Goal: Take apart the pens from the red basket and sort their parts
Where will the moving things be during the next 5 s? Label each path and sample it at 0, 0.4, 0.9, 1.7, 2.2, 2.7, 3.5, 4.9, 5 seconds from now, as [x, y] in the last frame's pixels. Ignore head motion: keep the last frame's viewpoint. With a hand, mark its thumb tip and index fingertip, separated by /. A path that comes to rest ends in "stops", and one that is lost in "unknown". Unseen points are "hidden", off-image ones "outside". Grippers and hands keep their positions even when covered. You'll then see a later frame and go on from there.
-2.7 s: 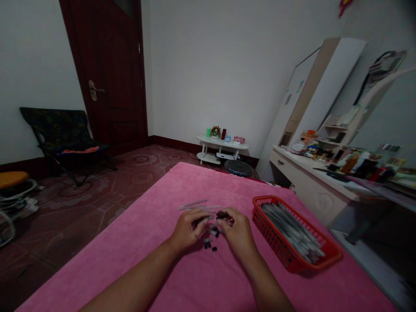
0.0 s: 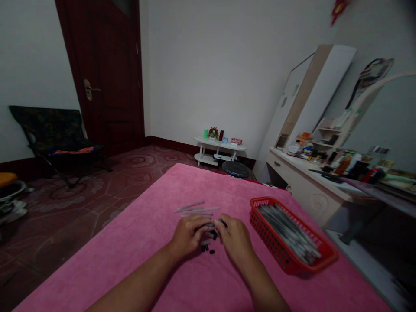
translucent pen with black refill: [207, 224] [206, 225] [207, 226] [219, 209] [194, 208] [197, 215] [201, 221] [205, 226] [205, 226]
clear pen cap: hidden hidden hidden hidden hidden [222, 232] [228, 217] [220, 224] [219, 223]
left hand: [208, 226]/[215, 222] [208, 227]/[214, 222] [210, 229]/[215, 224] [203, 214]/[202, 204] [195, 206]/[198, 208] [202, 217]/[208, 212] [206, 223]/[213, 216] [208, 227]/[214, 230] [208, 227]/[211, 234]
right hand: [217, 222]/[218, 232] [217, 223]/[217, 231] [214, 226]/[215, 229] [239, 214]/[237, 216] [223, 229]/[221, 229] [223, 236]/[221, 231] [231, 212]/[231, 213] [219, 222]/[219, 221] [220, 224]/[218, 223]

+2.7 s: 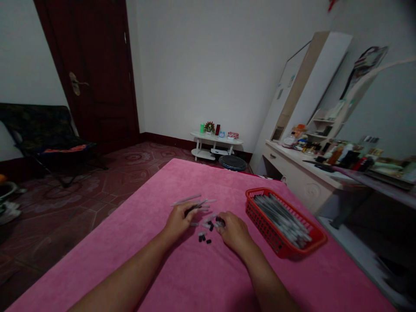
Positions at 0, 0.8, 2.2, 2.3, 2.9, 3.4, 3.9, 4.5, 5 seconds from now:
translucent pen with black refill: [194, 207] [198, 213] [201, 217] [201, 217] [204, 217] [208, 218] [226, 203] [274, 201] [270, 202]
clear pen cap: [218, 223] [224, 208] [216, 214] [215, 214] [216, 216] hidden hidden hidden hidden
left hand: [198, 209]/[204, 204] [202, 215]/[209, 208] [204, 218]/[210, 221] [204, 218]/[208, 225] [202, 220]/[206, 216] [203, 222]/[206, 216] [201, 214]/[207, 204] [198, 217]/[203, 216] [198, 217]/[203, 215]
right hand: [219, 226]/[217, 221] [226, 203]/[226, 204] [215, 213]/[215, 212] [216, 215]/[214, 214] [216, 215]/[217, 218] [216, 214]/[219, 218] [241, 199]/[240, 202] [278, 202]/[278, 204] [277, 203]/[277, 206]

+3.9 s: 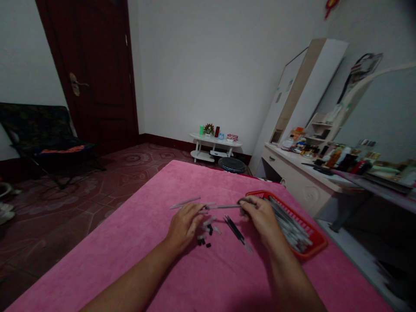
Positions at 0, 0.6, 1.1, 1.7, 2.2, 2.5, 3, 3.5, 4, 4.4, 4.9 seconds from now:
translucent pen with black refill: [226, 206] [274, 204] [270, 205] hidden hidden hidden hidden hidden hidden hidden hidden
translucent pen barrel: hidden [202, 212] [202, 212] [201, 215] [200, 218] [201, 218] [201, 220] [201, 220] [201, 217] [201, 217] [203, 222]
black ink refill: hidden hidden hidden hidden hidden hidden hidden [232, 224] [221, 221] [223, 220] [220, 223]
left hand: [200, 217]/[207, 207] [197, 220]/[202, 218] [197, 220]/[202, 218] [198, 220]/[203, 219] [198, 221]/[202, 223] [198, 222]/[201, 223] [199, 222]/[199, 224] [198, 223]/[198, 224] [198, 217]/[203, 215] [199, 218]/[204, 217] [203, 224]/[207, 223]
right hand: [241, 202]/[240, 205] [278, 205]/[278, 207] [277, 206]/[277, 209] [240, 211]/[237, 211] [218, 233]/[215, 226] [218, 232]/[215, 226] [226, 227]/[224, 224] [233, 232]/[235, 230] [229, 225]/[225, 224] stops

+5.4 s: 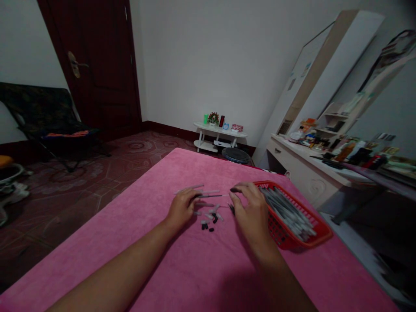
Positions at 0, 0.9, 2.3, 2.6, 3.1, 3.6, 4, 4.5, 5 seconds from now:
translucent pen barrel: [198, 197] [200, 198] [208, 207] [208, 205] [208, 206] [208, 206] [207, 207] [191, 186] [190, 192]
small black end plug: [211, 230] [215, 211] hidden hidden hidden hidden hidden [188, 178] [176, 182]
left hand: [198, 198]/[204, 196] [201, 199]/[206, 197] [207, 209]/[212, 208] [205, 206]/[211, 206] [206, 207]/[212, 206] [206, 208]/[212, 208] [207, 208]/[212, 209] [196, 189]/[196, 189] [191, 185]/[191, 185]
right hand: [230, 195]/[229, 193] [218, 213]/[214, 213] [221, 202]/[220, 215] [220, 204]/[219, 208] [220, 203]/[220, 213] [220, 205]/[220, 210] [221, 206]/[221, 213] [219, 201]/[219, 213] [221, 217]/[217, 216]

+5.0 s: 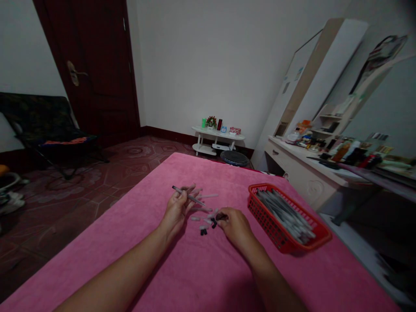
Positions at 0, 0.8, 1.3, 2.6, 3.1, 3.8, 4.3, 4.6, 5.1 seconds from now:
translucent pen barrel: [188, 197] [190, 197] [192, 198] [198, 204] [200, 203] [291, 203] hidden hidden hidden
small black end plug: [174, 187] [174, 190] [176, 192] [178, 195] [181, 193] hidden hidden hidden hidden
clear pen cap: [218, 218] [220, 207] [215, 206] [215, 211] hidden hidden hidden hidden hidden
left hand: [189, 190]/[189, 190] [190, 192]/[191, 193] [191, 192]/[193, 195] [198, 197]/[197, 200] [200, 200]/[199, 199] [196, 196]/[198, 201] [197, 197]/[198, 202] [197, 197]/[199, 202] [190, 192]/[190, 190]
right hand: [220, 222]/[216, 220] [219, 208]/[218, 204] [215, 205]/[218, 206] [215, 209]/[214, 214] [215, 210]/[216, 215] [300, 202]/[302, 206] [275, 211]/[265, 199] [275, 206]/[267, 195] [270, 205]/[265, 197]

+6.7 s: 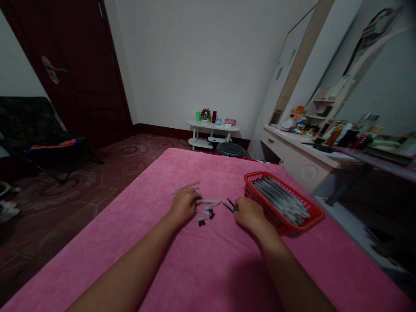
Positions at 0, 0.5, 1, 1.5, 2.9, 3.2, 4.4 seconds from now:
translucent pen barrel: [206, 201] [201, 197] [203, 199] [209, 206] [176, 189] [177, 190] [198, 203]
black ink refill: [231, 210] [226, 202] [225, 203] [218, 206] hidden hidden hidden
small black end plug: hidden hidden hidden hidden [201, 218] [202, 219] [212, 199]
left hand: [200, 200]/[202, 201] [191, 198]/[197, 196] [193, 198]/[198, 198] [203, 206]/[210, 203] [177, 180]/[177, 178] [178, 181]/[178, 178] [202, 204]/[208, 201]
right hand: [240, 212]/[237, 211] [232, 204]/[227, 202] [233, 204]/[226, 203] [226, 206]/[221, 206] [206, 220]/[200, 221] [205, 223]/[200, 223] [216, 202]/[211, 197]

